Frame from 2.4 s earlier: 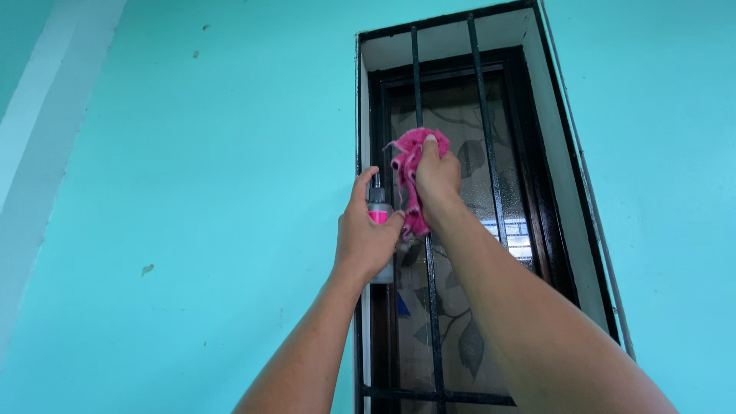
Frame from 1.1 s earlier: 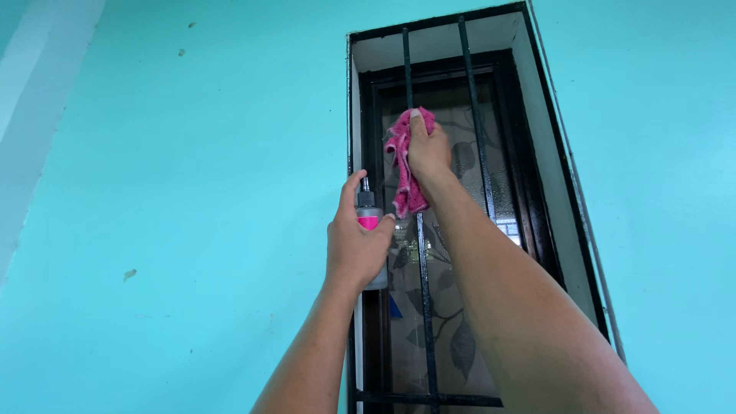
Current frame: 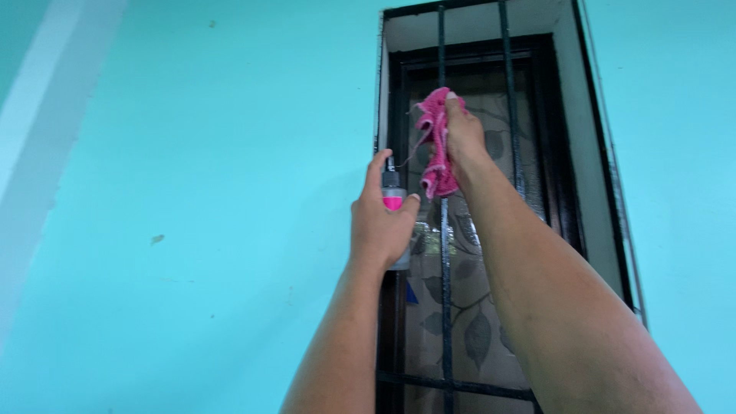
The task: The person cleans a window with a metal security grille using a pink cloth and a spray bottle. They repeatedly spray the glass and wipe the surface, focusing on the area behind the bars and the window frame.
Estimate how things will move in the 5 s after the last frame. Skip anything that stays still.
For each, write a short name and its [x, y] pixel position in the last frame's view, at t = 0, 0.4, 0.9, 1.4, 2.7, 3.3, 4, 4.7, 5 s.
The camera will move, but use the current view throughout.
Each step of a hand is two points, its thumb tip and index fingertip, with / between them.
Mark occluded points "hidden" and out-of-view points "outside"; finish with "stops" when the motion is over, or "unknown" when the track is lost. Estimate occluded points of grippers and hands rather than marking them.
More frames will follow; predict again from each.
pink cloth: [438, 140] [435, 190] [433, 124] [414, 151] [353, 202] [346, 197] [358, 149] [366, 121] [362, 187]
small spray bottle with pink label: [394, 212] [389, 213] [389, 209] [371, 198] [373, 129] [382, 119] [350, 115] [351, 109] [342, 111]
left hand: [412, 200]/[384, 148] [405, 204]/[377, 157] [407, 198]/[383, 147] [391, 186]/[367, 136] [379, 134]/[391, 83] [400, 119]/[400, 72] [359, 118]/[375, 64] [356, 115]/[375, 63] [348, 116]/[363, 62]
right hand: [454, 96]/[437, 121] [450, 145]/[432, 169] [421, 123]/[451, 95] [411, 147]/[429, 129] [374, 161]/[394, 147] [362, 148]/[391, 114] [386, 104]/[392, 111] [389, 78]/[404, 72] [385, 140]/[390, 141]

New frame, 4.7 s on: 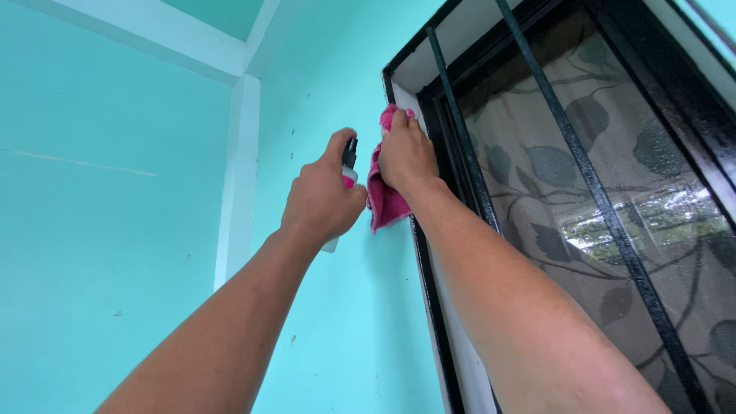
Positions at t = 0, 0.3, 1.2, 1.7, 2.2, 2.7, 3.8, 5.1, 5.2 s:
pink cloth: [386, 184] [402, 254] [390, 345] [379, 333] [372, 332] [378, 342] [489, 199] [546, 253] [547, 254]
small spray bottle with pink label: [345, 191] [335, 198] [348, 217] [352, 232] [350, 232] [354, 241] [399, 202] [436, 169] [437, 174]
left hand: [351, 195]/[349, 138] [341, 201]/[337, 144] [354, 221]/[351, 161] [359, 236]/[357, 174] [366, 231]/[351, 172] [360, 242]/[348, 181] [408, 190]/[369, 152] [432, 166]/[398, 145] [431, 166]/[397, 145]
right hand: [385, 136]/[400, 120] [401, 197]/[413, 193] [394, 293]/[416, 259] [383, 280]/[409, 244] [374, 272]/[381, 229] [382, 279]/[392, 238] [464, 157]/[453, 132] [506, 197]/[482, 169] [506, 197]/[479, 165]

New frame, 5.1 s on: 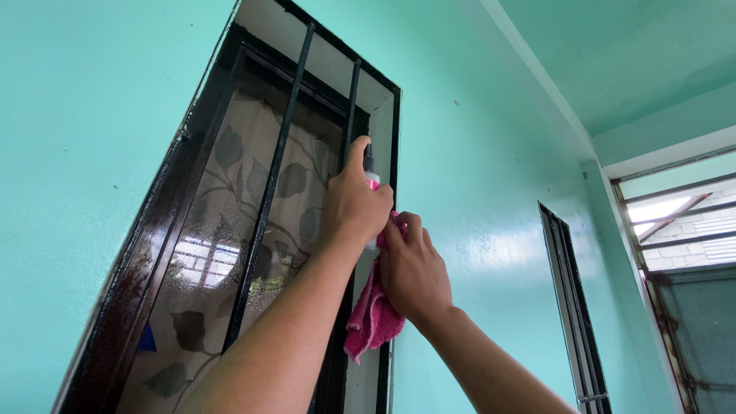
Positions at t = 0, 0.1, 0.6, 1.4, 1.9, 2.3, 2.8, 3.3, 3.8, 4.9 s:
pink cloth: [375, 299] [377, 300] [383, 287] [399, 245] [411, 177] [386, 298] [416, 157] [384, 316] [419, 148] [373, 316]
small spray bottle with pink label: [373, 191] [370, 194] [370, 191] [375, 192] [370, 202] [370, 208] [377, 212] [376, 211] [378, 209] [366, 212]
right hand: [386, 251]/[386, 221] [387, 251]/[389, 218] [389, 236]/[386, 213] [384, 218]/[388, 182] [386, 163]/[385, 146] [360, 253]/[373, 229] [381, 179]/[385, 143] [351, 254]/[360, 210] [384, 174]/[387, 140] [349, 263]/[355, 226]

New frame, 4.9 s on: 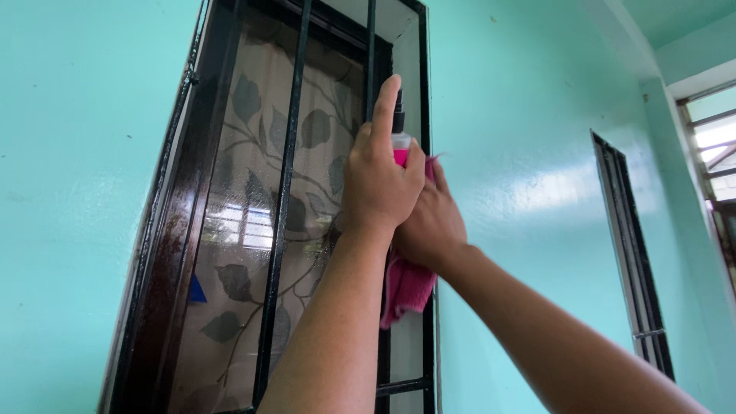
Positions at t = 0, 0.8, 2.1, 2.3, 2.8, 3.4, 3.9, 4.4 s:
pink cloth: [409, 270] [416, 213] [377, 207] [364, 233] [355, 260] [376, 193] [376, 204] [370, 221]
small spray bottle with pink label: [400, 161] [402, 162] [364, 118] [368, 117] [372, 125] [367, 131] [361, 129] [358, 139]
left hand: [411, 139]/[392, 75] [415, 147]/[399, 80] [391, 107]/[375, 24] [391, 104]/[385, 16] [392, 114]/[386, 32] [385, 121]/[379, 42] [383, 118]/[371, 37] [385, 126]/[372, 29]
right hand: [382, 218]/[385, 178] [403, 152]/[406, 130] [366, 133]/[402, 112] [346, 168]/[384, 133] [321, 177]/[334, 142] [417, 132]/[395, 131] [371, 120]/[409, 74] [360, 144]/[397, 97]

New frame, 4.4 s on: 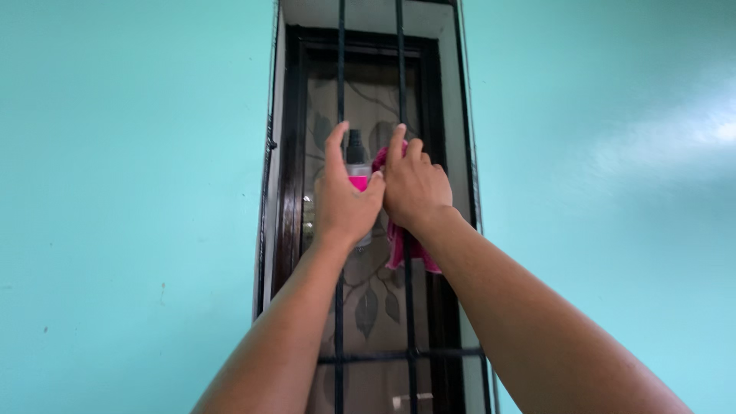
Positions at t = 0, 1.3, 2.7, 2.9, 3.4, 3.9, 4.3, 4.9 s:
pink cloth: [405, 236] [454, 368] hidden hidden outside outside hidden outside
small spray bottle with pink label: [359, 187] [370, 364] outside outside hidden hidden outside outside
left hand: [381, 169]/[344, 111] [421, 349]/[383, 295] outside outside unknown
right hand: [382, 176]/[405, 127] [380, 249]/[419, 278] outside outside [515, 345]/[483, 396] outside unknown

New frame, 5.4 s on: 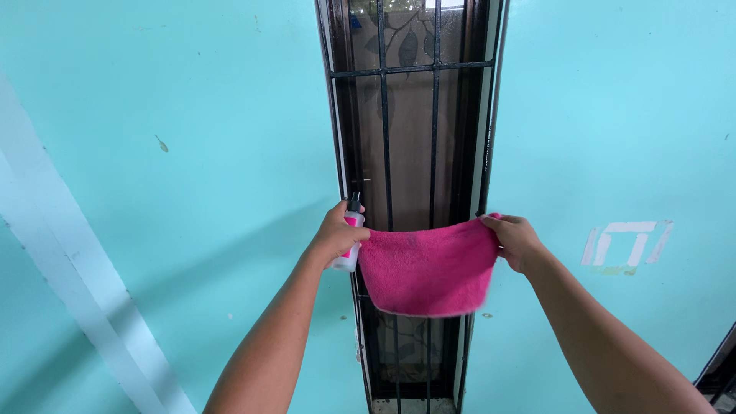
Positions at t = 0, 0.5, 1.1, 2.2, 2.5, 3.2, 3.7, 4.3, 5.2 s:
pink cloth: [428, 269] [417, 260] [422, 255] [420, 259] [420, 250] [423, 245] [402, 264] [388, 252] [402, 234]
small spray bottle with pink label: [350, 233] [345, 232] [349, 226] [337, 224] [340, 226] [333, 223] [332, 227] [351, 192] [369, 193]
left hand: [366, 237]/[362, 213] [349, 238]/[344, 223] [355, 237]/[344, 207] [349, 227]/[336, 214] [349, 233]/[339, 216] [342, 226]/[330, 215] [344, 231]/[334, 217] [371, 197]/[372, 173] [392, 191]/[380, 178]
right hand: [484, 214]/[489, 221] [474, 225]/[479, 229] [484, 208]/[479, 213] [473, 217]/[478, 210] [480, 216]/[484, 225] [475, 209]/[478, 217] [443, 212]/[443, 217] [417, 198]/[405, 200] [404, 192]/[398, 196]

